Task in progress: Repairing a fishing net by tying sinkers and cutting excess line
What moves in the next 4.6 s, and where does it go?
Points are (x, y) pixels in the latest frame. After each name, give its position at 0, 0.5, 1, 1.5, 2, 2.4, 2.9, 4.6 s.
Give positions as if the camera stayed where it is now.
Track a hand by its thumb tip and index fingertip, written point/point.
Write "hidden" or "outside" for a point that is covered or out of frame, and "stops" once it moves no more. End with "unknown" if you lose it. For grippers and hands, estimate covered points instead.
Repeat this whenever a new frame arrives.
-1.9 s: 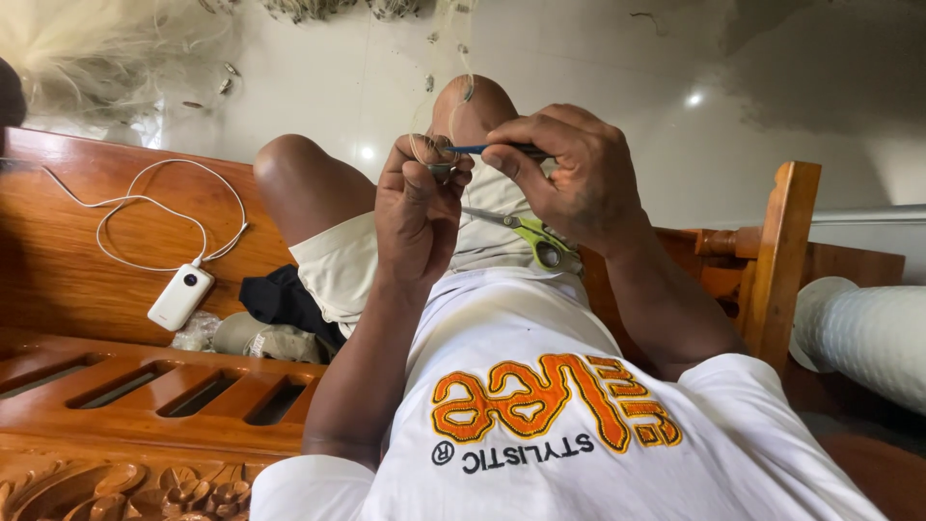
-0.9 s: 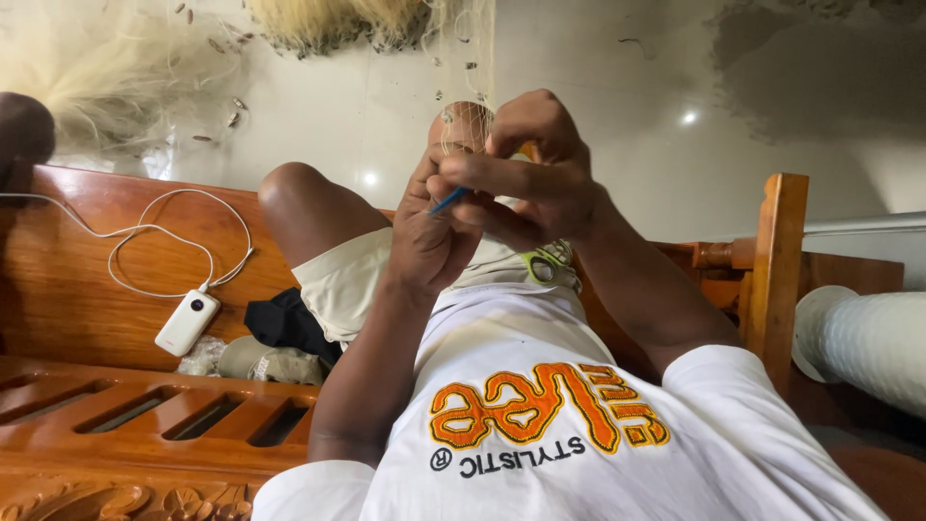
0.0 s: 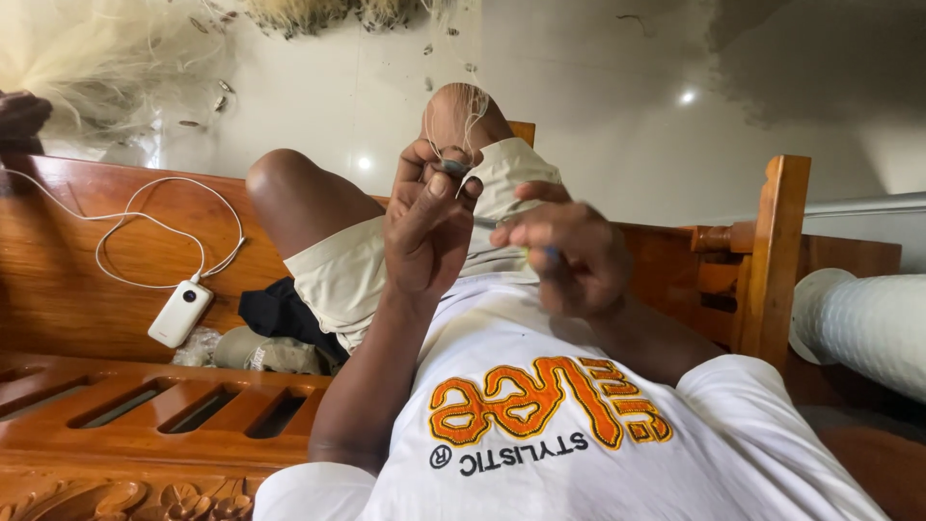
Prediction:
blue netting needle: (547, 256) (530, 250) (589, 206) (559, 192) (492, 192) (472, 183) (497, 172) (745, 231)
translucent fishing net with sinkers: (456, 133) (448, 142) (451, 142) (448, 143) (436, 149) (437, 147) (468, 121) (446, 143)
left hand: (444, 178)/(432, 149) (451, 186)/(444, 156) (461, 189)/(448, 178) (463, 197)/(439, 185) (416, 195)/(418, 179) (409, 184)/(420, 190) (458, 177)/(461, 174) (450, 194)/(434, 187)
right hand: (533, 262)/(514, 247) (490, 251)/(483, 252) (549, 206)/(529, 212) (524, 206)/(514, 230) (492, 182)/(475, 163) (461, 176)/(456, 162) (472, 214)/(468, 177) (856, 306)/(764, 249)

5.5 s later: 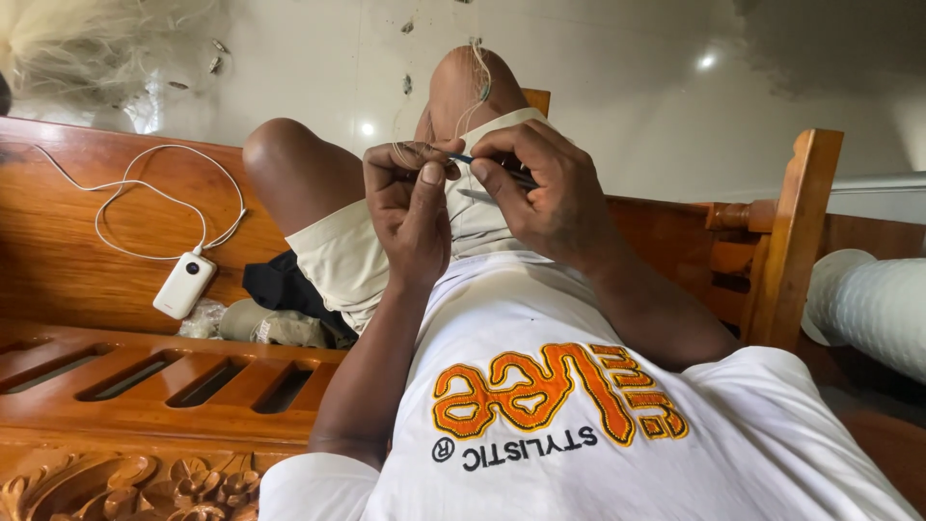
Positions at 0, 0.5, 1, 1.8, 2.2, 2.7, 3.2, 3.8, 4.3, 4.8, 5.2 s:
blue netting needle: (499, 169) (502, 156) (498, 148) (506, 140) (517, 153) (553, 335) (538, 211) (549, 195) (537, 193) (506, 173) (515, 170)
translucent fishing net with sinkers: (441, 127) (456, 113) (451, 109) (466, 106) (468, 108) (449, 116) (432, 121) (424, 116) (402, 128) (446, 123) (454, 122)
left hand: (430, 167)/(416, 165) (446, 160)/(433, 160) (444, 152)/(428, 150) (470, 159)/(450, 158) (474, 157)/(456, 164) (467, 156)/(421, 151) (416, 160)/(401, 145) (379, 142)/(388, 141) (350, 134)/(356, 128) (407, 182)/(418, 160) (395, 171)/(428, 159)
right hand: (477, 159)/(471, 148) (479, 157)/(489, 132) (507, 147)/(515, 103) (505, 140)/(509, 86) (531, 161)/(520, 139) (530, 355)/(513, 331) (520, 217)/(512, 198) (530, 197)/(525, 191) (514, 200)/(500, 187) (488, 169)/(474, 148) (486, 160)/(479, 148)

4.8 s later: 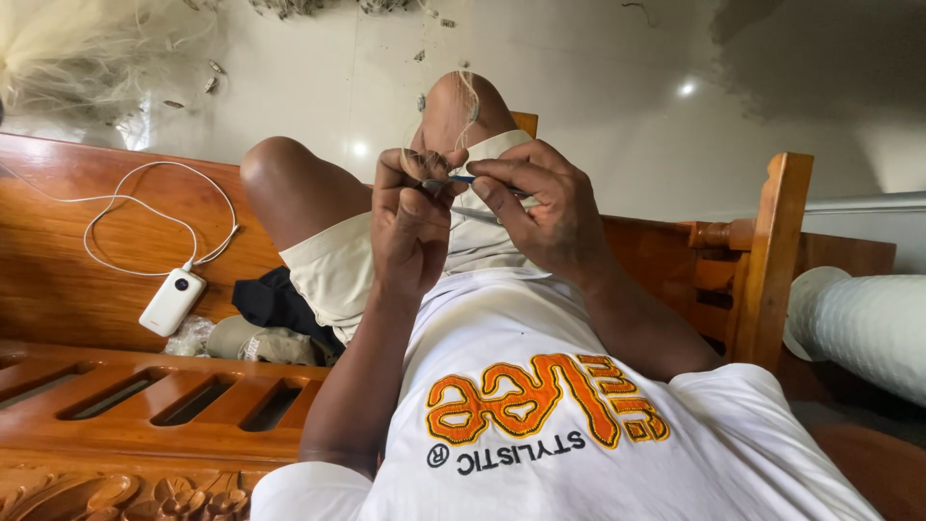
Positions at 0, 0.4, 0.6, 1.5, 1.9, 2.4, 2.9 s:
blue netting needle: (499, 185) (508, 182) (500, 178) (532, 283) (496, 307) (579, 291) (608, 247)
translucent fishing net with sinkers: (443, 137) (450, 137) (453, 136) (422, 139) (424, 147) (420, 142) (435, 133)
left hand: (405, 192)/(416, 172) (394, 182)/(425, 171) (394, 164)/(431, 165) (406, 162)/(396, 159) (415, 172)/(404, 170) (419, 169)/(404, 168) (411, 152)/(412, 147)
right hand: (482, 181)/(470, 162) (481, 173)/(474, 161) (474, 174)/(473, 142) (499, 285)/(478, 266) (477, 308)/(456, 302) (530, 296)/(511, 281) (567, 243)/(548, 236)

